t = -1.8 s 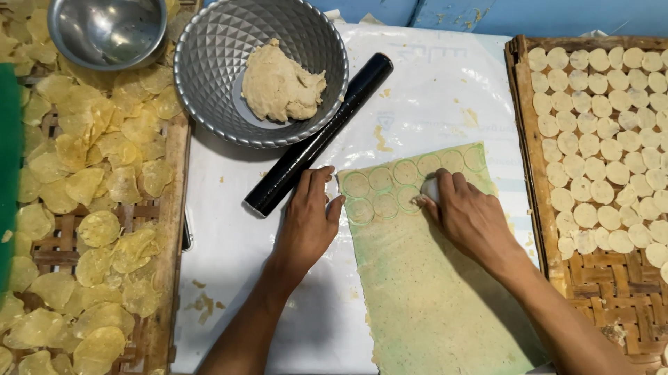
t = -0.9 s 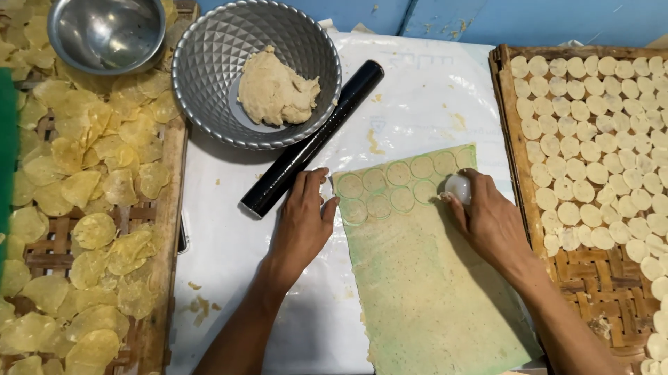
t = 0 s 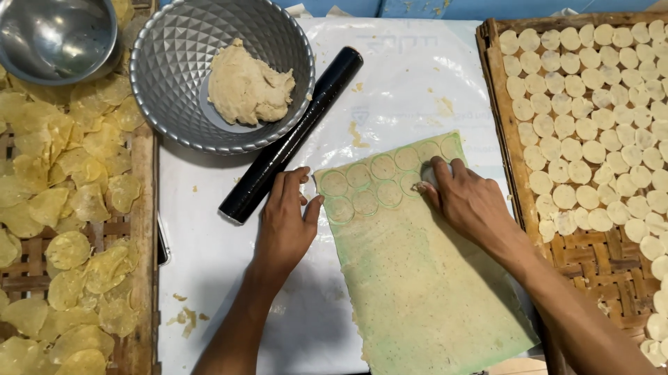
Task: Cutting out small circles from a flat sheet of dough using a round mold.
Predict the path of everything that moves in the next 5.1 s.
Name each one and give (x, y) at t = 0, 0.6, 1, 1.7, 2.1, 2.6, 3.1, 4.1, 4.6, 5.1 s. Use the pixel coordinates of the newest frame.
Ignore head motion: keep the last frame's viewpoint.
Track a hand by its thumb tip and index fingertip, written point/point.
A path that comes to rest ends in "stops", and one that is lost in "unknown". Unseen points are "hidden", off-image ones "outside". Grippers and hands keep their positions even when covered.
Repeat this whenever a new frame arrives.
small white round plastic mold: (429, 176) (466, 170) (457, 165) (499, 161) (478, 157) (492, 115) (385, 188) (352, 188) (394, 188) (378, 179)
flat dough sheet on green plastic: (420, 260) (420, 260) (420, 260) (420, 260) (421, 250) (433, 223) (427, 215) stops
left hand: (318, 200)/(307, 172) (320, 198)/(309, 172) (321, 198)/(309, 172) (323, 200)/(311, 173) (336, 220)/(321, 196) (333, 184)/(334, 164) (315, 168)/(315, 145) (312, 171)/(318, 144) stops
right hand: (425, 183)/(435, 167) (460, 184)/(469, 158) (453, 172)/(463, 163) (493, 157)/(502, 146) (481, 142)/(467, 169) (509, 100)/(485, 110) (383, 205)/(385, 171) (353, 198)/(361, 176) (391, 200)/(400, 172) (372, 190)/(388, 168)

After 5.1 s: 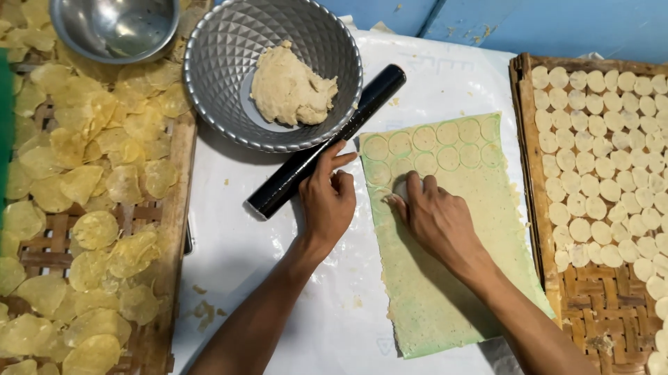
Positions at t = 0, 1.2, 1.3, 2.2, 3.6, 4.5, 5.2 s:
small white round plastic mold: (402, 189) (434, 190) (432, 189) (436, 189) (463, 183) (473, 180) (513, 188)
left hand: (341, 174)/(349, 145) (350, 168)/(355, 152) (351, 167)/(355, 153) (352, 168)/(356, 154) (353, 170)/(358, 158) (355, 171)/(361, 159) (350, 179)/(366, 162)
right hand: (396, 199)/(412, 180) (428, 200)/(437, 177) (427, 199)/(436, 174) (432, 199)/(438, 183) (455, 192)/(463, 179) (467, 186)/(478, 178) (505, 201)/(519, 178)

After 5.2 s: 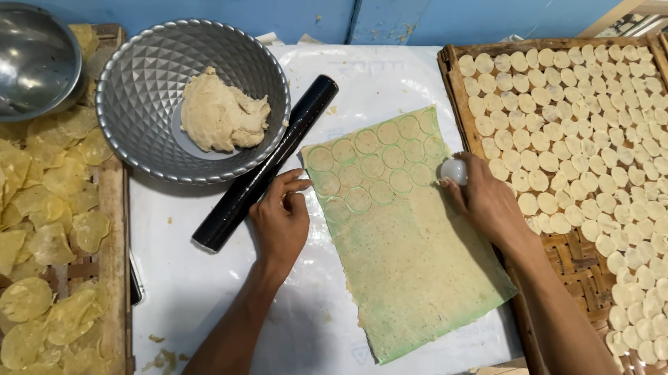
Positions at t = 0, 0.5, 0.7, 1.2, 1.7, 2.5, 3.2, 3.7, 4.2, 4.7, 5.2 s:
small white round plastic mold: (453, 172) (437, 163) (437, 163) (374, 226) (334, 229) (380, 229) (364, 222) (398, 219) (387, 211) (393, 214) (424, 223)
left hand: (291, 195)/(304, 175) (290, 191)/(300, 170) (292, 190)/(300, 170) (290, 192)/(298, 171) (288, 192)/(294, 168) (291, 192)/(296, 173) (289, 194)/(297, 174) (291, 190)/(298, 175) (292, 188)/(297, 175) (293, 186)/(296, 175) (306, 185)/(312, 187)
right hand: (447, 186)/(456, 161) (435, 173)/(442, 160) (432, 174)/(442, 161) (371, 242)/(375, 215) (331, 241)/(344, 216) (373, 242)/(383, 213) (358, 234)/(369, 211) (394, 230)/(401, 205) (381, 217)/(396, 200) (388, 222)/(394, 204) (418, 228)/(428, 214)

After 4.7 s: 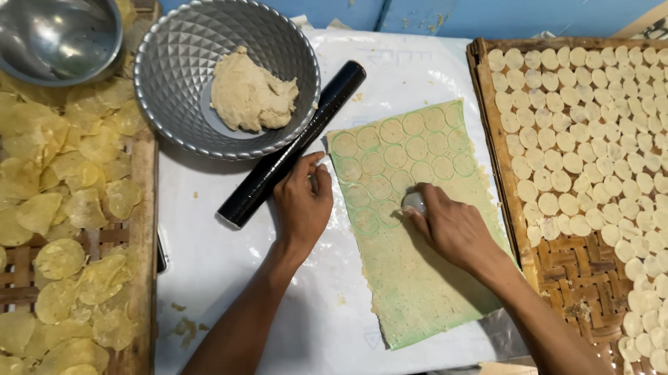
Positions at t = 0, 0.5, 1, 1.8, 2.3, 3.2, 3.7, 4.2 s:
small white round plastic mold: (413, 203) (444, 214) (444, 211) (440, 200) (419, 187) (456, 189) (443, 179) (482, 183)
left hand: (319, 168)/(323, 156) (331, 168)/(336, 171) (330, 166)/(335, 168) (322, 163)/(321, 164) stops
right hand: (408, 210)/(415, 193) (438, 219)/(449, 206) (438, 216)/(449, 204) (433, 214)/(443, 192) (414, 194)/(425, 177) (452, 202)/(459, 180) (439, 189)/(450, 176) (482, 187)/(491, 172)

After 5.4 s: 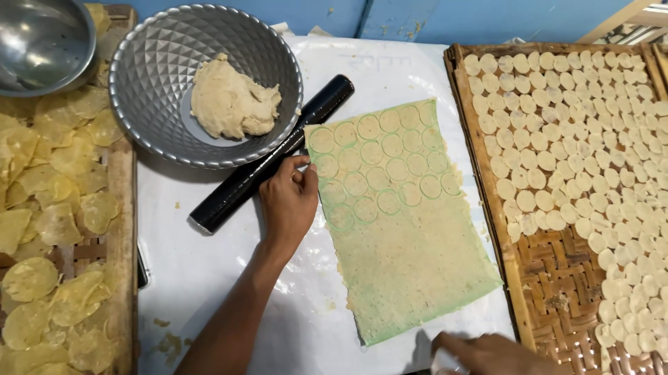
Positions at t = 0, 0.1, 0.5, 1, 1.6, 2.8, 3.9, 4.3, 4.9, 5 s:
small white round plastic mold: (445, 361) (435, 362) (426, 324) (359, 218) (342, 218) (365, 210) (395, 203) (388, 205) (428, 197) (423, 199)
flat dough sheet on green plastic: (399, 217) (399, 217) (403, 199) (397, 191) stops
left hand: (311, 169)/(310, 167) (309, 171)/(310, 166) (312, 174)/(313, 160) (311, 172)/(311, 158) (316, 177)/(313, 161) (309, 181)/(320, 172) stops
right hand: outside/(432, 356) outside/(425, 350) (420, 333)/(420, 312) (352, 235)/(363, 205) (346, 231)/(349, 209) (361, 220)/(373, 201) (392, 214)/(396, 191) (385, 212)/(390, 196) (426, 210)/(430, 188) (421, 210)/(422, 188)

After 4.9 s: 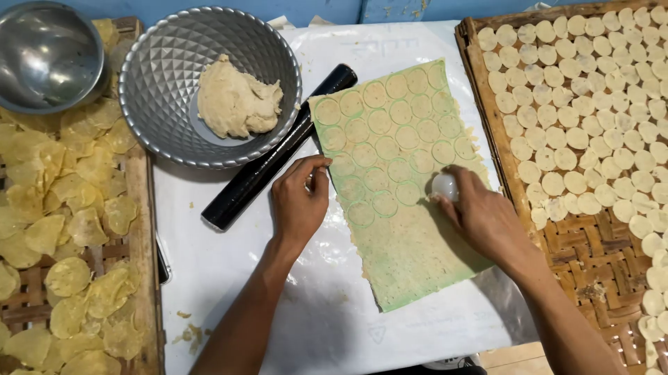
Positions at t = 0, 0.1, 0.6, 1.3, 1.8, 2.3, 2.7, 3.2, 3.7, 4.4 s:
small white round plastic mold: (445, 186) (438, 189) (424, 182) (457, 177) (448, 178) (485, 175) (472, 168) (481, 174) (463, 309) (369, 209)
flat dough sheet on green plastic: (407, 181) (407, 181) (407, 181) (407, 181) (407, 181) (407, 181) (407, 181) (407, 181) (411, 187) (408, 156)
left hand: (318, 170)/(330, 164) (318, 171)/(330, 165) (318, 170)/(329, 165) (320, 172)/(331, 166) (322, 172)/(333, 166) (321, 173)/(333, 167) (321, 172)/(333, 166) (320, 175)/(331, 166) (319, 177)/(315, 161) (318, 174)/(314, 154)
right hand: (442, 201)/(447, 177) (436, 201)/(439, 178) (422, 194)/(430, 177) (455, 187)/(461, 167) (445, 180)/(454, 171) (480, 186)/(489, 170) (463, 172)/(484, 171) (468, 185)/(484, 174) (453, 317)/(459, 299) (367, 223)/(376, 198)

